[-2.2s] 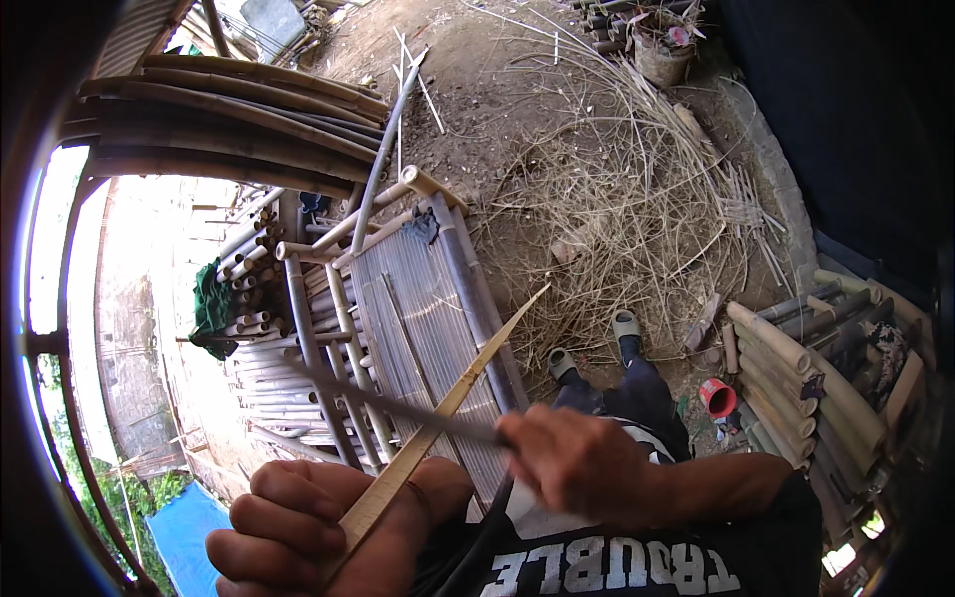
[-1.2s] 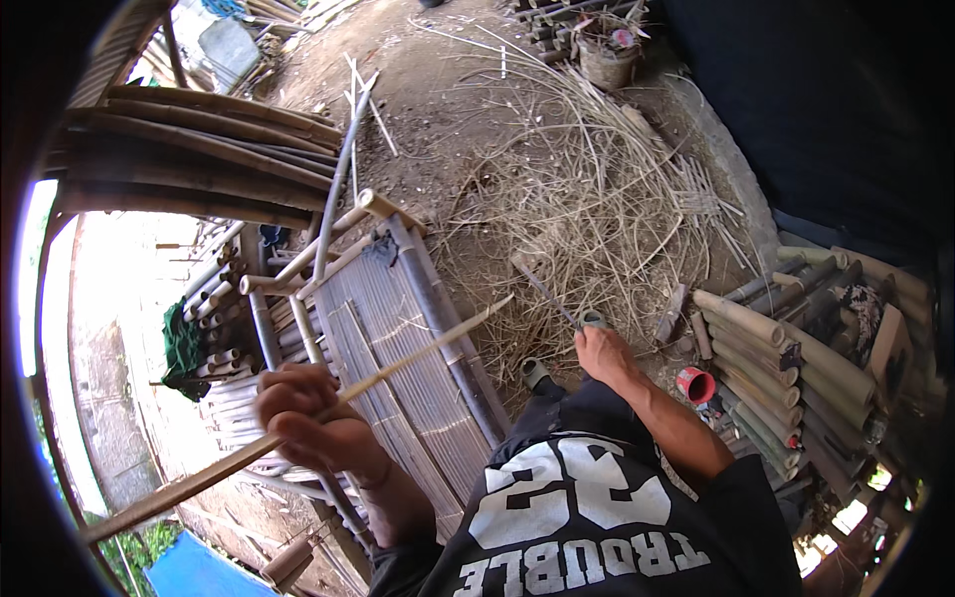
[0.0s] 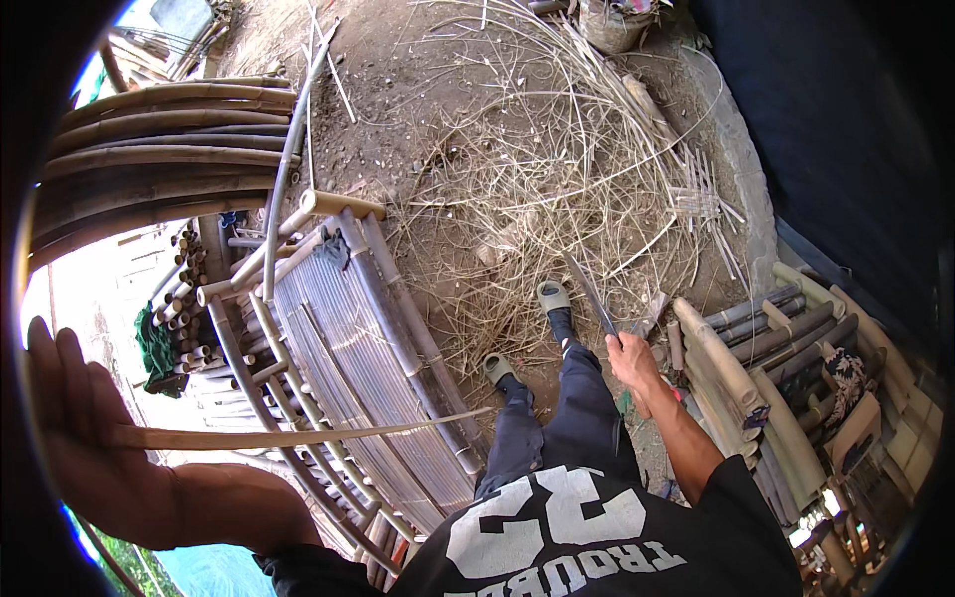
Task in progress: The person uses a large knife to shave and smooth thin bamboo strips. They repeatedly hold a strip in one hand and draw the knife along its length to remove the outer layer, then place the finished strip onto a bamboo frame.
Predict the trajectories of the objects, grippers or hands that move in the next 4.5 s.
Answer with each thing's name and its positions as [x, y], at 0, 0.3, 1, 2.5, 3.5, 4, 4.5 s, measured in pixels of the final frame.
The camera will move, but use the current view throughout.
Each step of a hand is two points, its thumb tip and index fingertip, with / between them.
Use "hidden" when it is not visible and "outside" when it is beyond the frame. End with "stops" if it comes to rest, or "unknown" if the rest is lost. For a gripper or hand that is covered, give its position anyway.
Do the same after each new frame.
large knife with wooden handle: [603, 318] [604, 316] [555, 301] [510, 252] [539, 245] [524, 239] [532, 231]
long thin bamboo strip: [254, 439] [284, 400] [374, 300] [452, 234] [456, 233] [449, 242] [442, 250]
right hand: [608, 336]/[616, 348] [607, 340]/[612, 352] [576, 326]/[579, 331] [529, 271]/[535, 268] [546, 256]/[552, 261] [533, 249]/[538, 254] [539, 240]/[539, 237]

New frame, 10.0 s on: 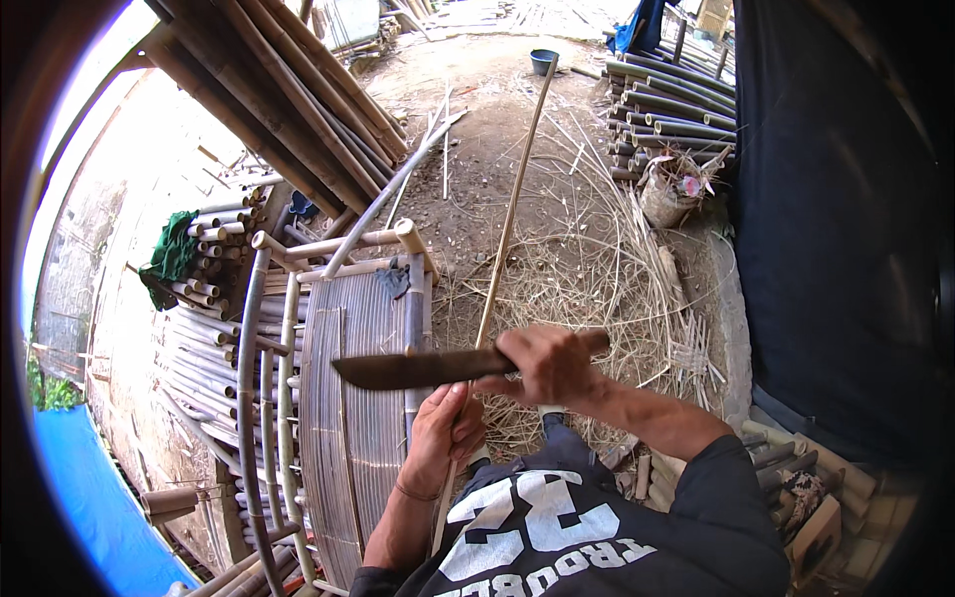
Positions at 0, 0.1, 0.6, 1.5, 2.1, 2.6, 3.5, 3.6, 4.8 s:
large knife with wooden handle: [466, 364] [504, 288] [559, 227] [480, 350] [561, 216] [621, 142] [489, 288] [483, 285] [488, 332]
long thin bamboo strip: [485, 321] [493, 324] [518, 330] [492, 313] [519, 308] [529, 344] [475, 357] [471, 369] [469, 372]
left hand: [456, 387]/[479, 367] [463, 397]/[485, 376] [454, 478]/[479, 457] [469, 405]/[487, 393] [465, 488]/[482, 475] [492, 546]/[497, 533] [472, 494]/[457, 473] [471, 495]/[472, 477] [499, 515]/[493, 497]
right hand: [483, 376]/[515, 346] [511, 321]/[541, 312] [571, 250]/[593, 253] [496, 353]/[523, 330] [572, 236]/[593, 245] [613, 153]/[620, 178] [470, 315]/[480, 326] [466, 310]/[476, 321] [500, 348]/[528, 336]

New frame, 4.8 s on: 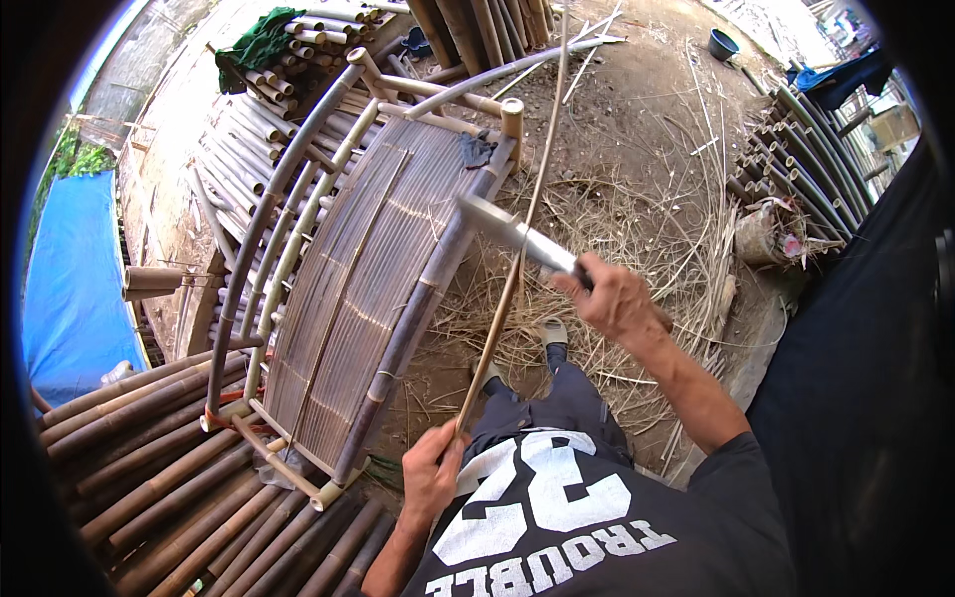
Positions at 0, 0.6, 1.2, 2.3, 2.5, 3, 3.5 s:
large knife with wooden handle: [554, 255] [654, 160] [503, 306] [706, 119] [571, 205] [543, 266] [599, 197]
long thin bamboo strip: [510, 284] [497, 277] [486, 289] [543, 273] [489, 250] [527, 266] [536, 259]
left hand: [458, 445]/[462, 424] [444, 471]/[443, 441] [513, 393]/[489, 335] [430, 509]/[432, 483] [471, 424]/[470, 385] [492, 415]/[499, 379] [440, 495]/[447, 465]
right hand: [559, 281]/[590, 283] [647, 182]/[656, 200] [508, 342]/[540, 328] [702, 134]/[703, 164] [590, 235]/[609, 241] [548, 292]/[580, 286] [611, 222]/[637, 229]

